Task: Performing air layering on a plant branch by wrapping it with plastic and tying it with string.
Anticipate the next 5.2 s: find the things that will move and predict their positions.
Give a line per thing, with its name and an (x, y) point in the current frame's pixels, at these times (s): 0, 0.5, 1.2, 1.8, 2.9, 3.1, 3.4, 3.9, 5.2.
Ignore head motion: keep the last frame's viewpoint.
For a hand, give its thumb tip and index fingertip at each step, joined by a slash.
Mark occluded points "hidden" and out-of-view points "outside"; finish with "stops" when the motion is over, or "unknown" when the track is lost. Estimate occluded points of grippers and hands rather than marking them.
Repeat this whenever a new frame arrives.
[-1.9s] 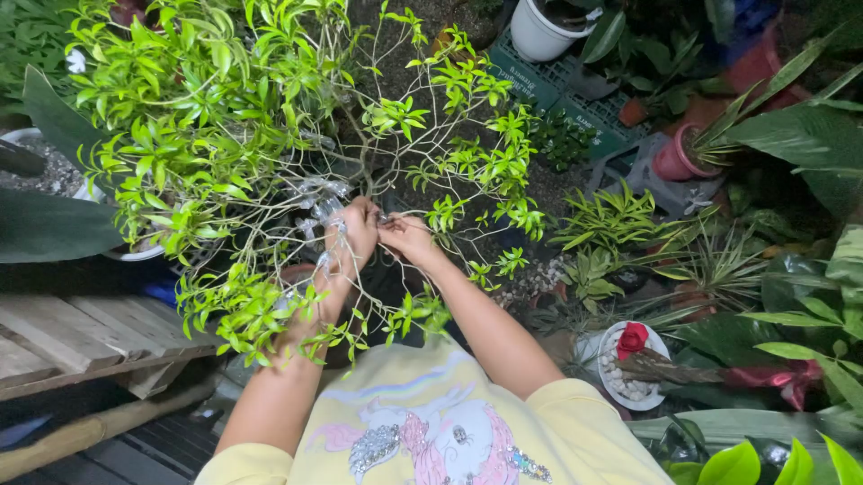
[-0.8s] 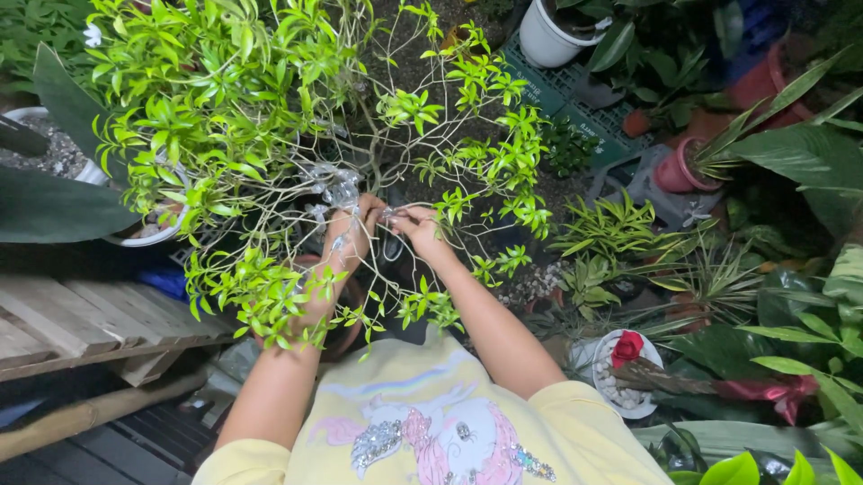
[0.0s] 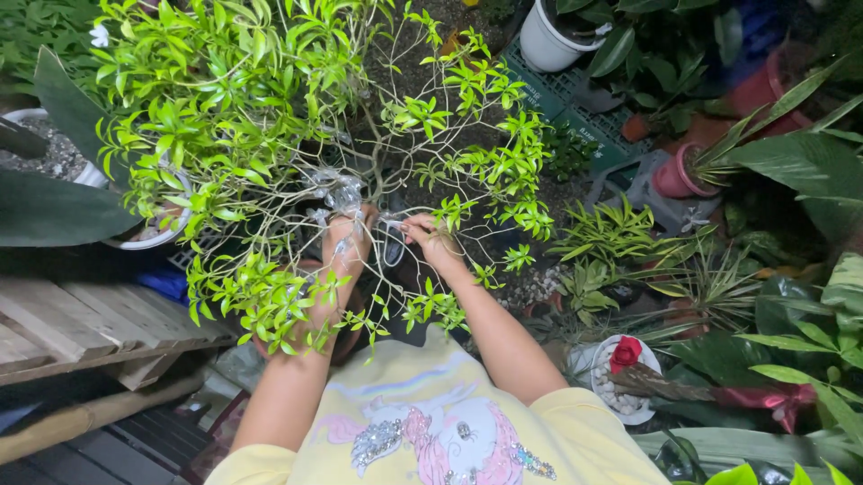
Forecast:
right hand: (404, 228)/(401, 227) (402, 227)/(398, 223) (407, 219)/(404, 215) (398, 202)/(395, 201) (386, 228)/(390, 211) (384, 225)/(387, 213) (382, 225)/(384, 218) (383, 227)/(386, 214) (380, 220)/(380, 211)

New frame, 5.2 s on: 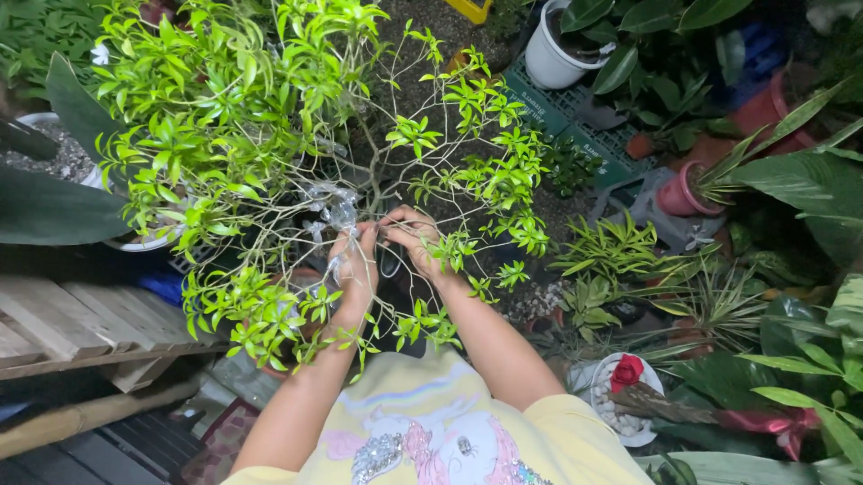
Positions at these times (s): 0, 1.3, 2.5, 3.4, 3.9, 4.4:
right hand: (383, 231)/(383, 223) (398, 228)/(377, 212) (387, 232)/(366, 218) (399, 225)/(386, 217) (391, 230)/(382, 228) (387, 228)/(383, 224)

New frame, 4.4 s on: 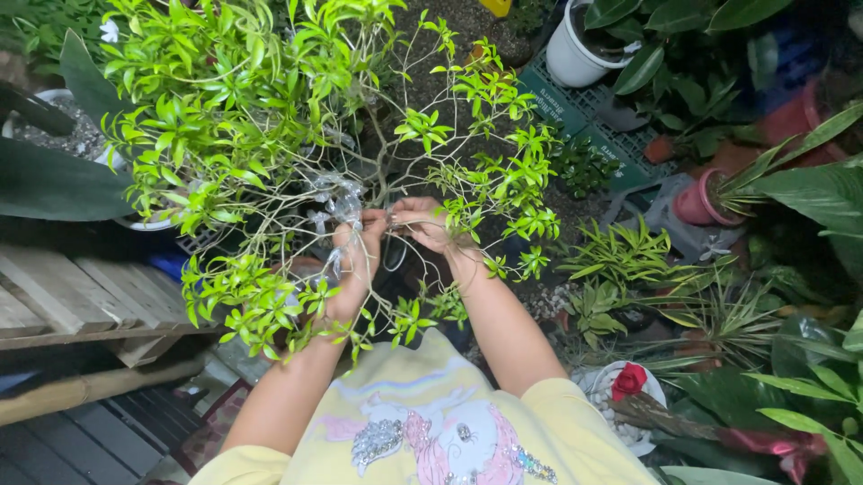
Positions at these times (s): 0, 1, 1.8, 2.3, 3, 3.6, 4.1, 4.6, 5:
left hand: (385, 220)/(384, 216) (382, 223)/(383, 215) (386, 223)/(386, 232) (379, 221)/(376, 225) (379, 226)/(379, 225) (377, 230)/(377, 233) (376, 239)/(377, 242) (376, 239)/(376, 242) (379, 218)/(390, 221)
right hand: (394, 216)/(391, 212) (394, 219)/(389, 217) (397, 222)/(395, 211) (399, 219)/(391, 213) (404, 206)/(402, 209) (400, 208)/(395, 209) (407, 203)/(404, 206) stops

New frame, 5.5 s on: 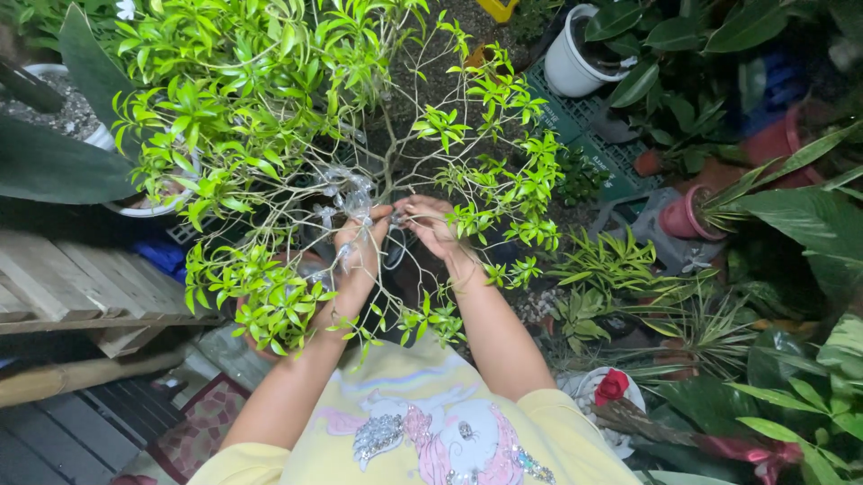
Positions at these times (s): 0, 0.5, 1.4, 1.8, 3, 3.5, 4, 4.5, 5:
right hand: (412, 206)/(404, 201) (406, 209)/(399, 201) (402, 214)/(396, 211) (406, 209)/(400, 207) (399, 220)/(394, 216) stops

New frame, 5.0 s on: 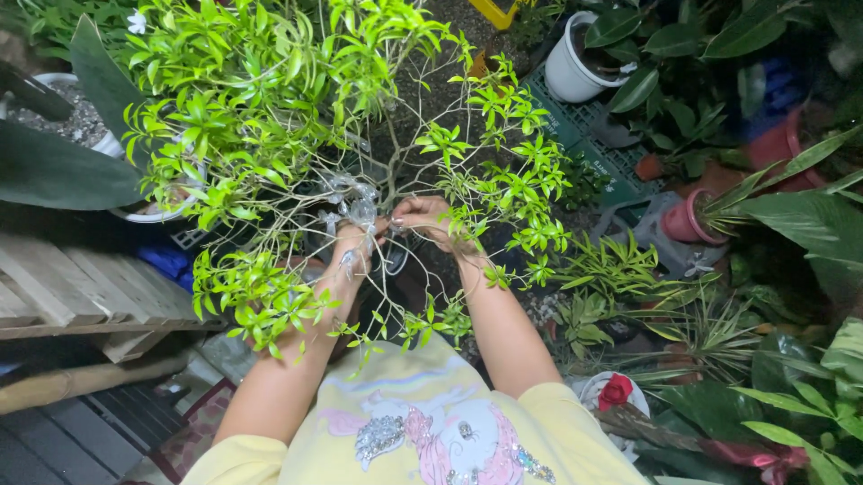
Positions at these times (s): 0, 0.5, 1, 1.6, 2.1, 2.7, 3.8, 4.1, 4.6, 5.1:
left hand: (385, 220)/(382, 217) (391, 228)/(390, 221) (381, 230)/(380, 228) (368, 235)/(367, 230) (382, 229)/(382, 226) (372, 221)/(373, 217) (414, 224)/(417, 231) (376, 213)/(381, 209) (347, 229)/(356, 222) (361, 225)/(367, 203)
right hand: (398, 221)/(396, 216) (402, 218)/(398, 214) (402, 216)/(400, 212) (409, 209)/(406, 207) (403, 213)/(396, 214) (411, 209)/(402, 192) (417, 255)/(413, 238) (433, 249)/(429, 237) (411, 252)/(416, 223) (417, 259)/(419, 237)

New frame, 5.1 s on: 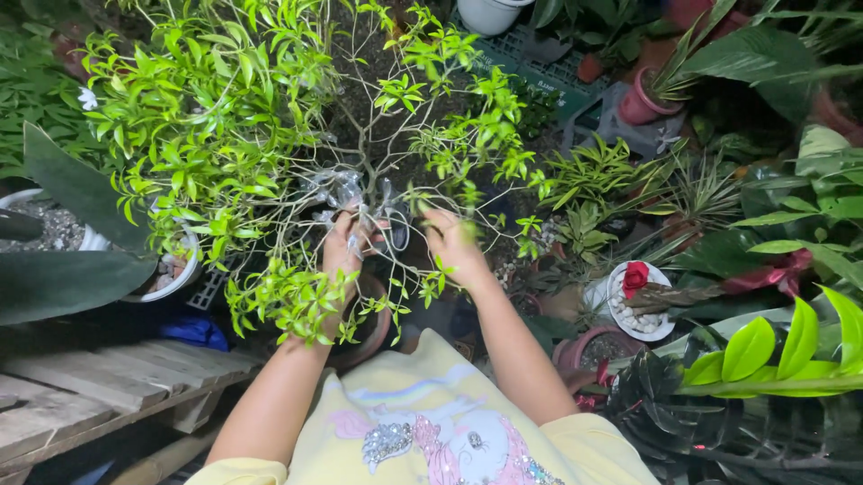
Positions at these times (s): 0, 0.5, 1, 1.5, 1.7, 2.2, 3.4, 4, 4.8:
clear plastic tying strip: (392, 229) (369, 230) (366, 224) (368, 222) (379, 224) (359, 213) (378, 209) (403, 220) (505, 280)
left hand: (366, 222)/(362, 201) (361, 237)/(348, 202) (363, 239)/(347, 199) (362, 238)/(346, 199) (359, 239)/(344, 198) (359, 220)/(348, 194) (356, 210)/(365, 188) (345, 206)/(354, 181) (346, 186)/(341, 165)
right hand: (430, 229)/(423, 209) (378, 223)/(364, 196) (369, 202)/(370, 171) (370, 191)/(360, 164) (383, 166)/(372, 149) (366, 219)/(362, 208) (382, 222)/(380, 217) (403, 214)/(409, 204) (501, 291)/(477, 267)

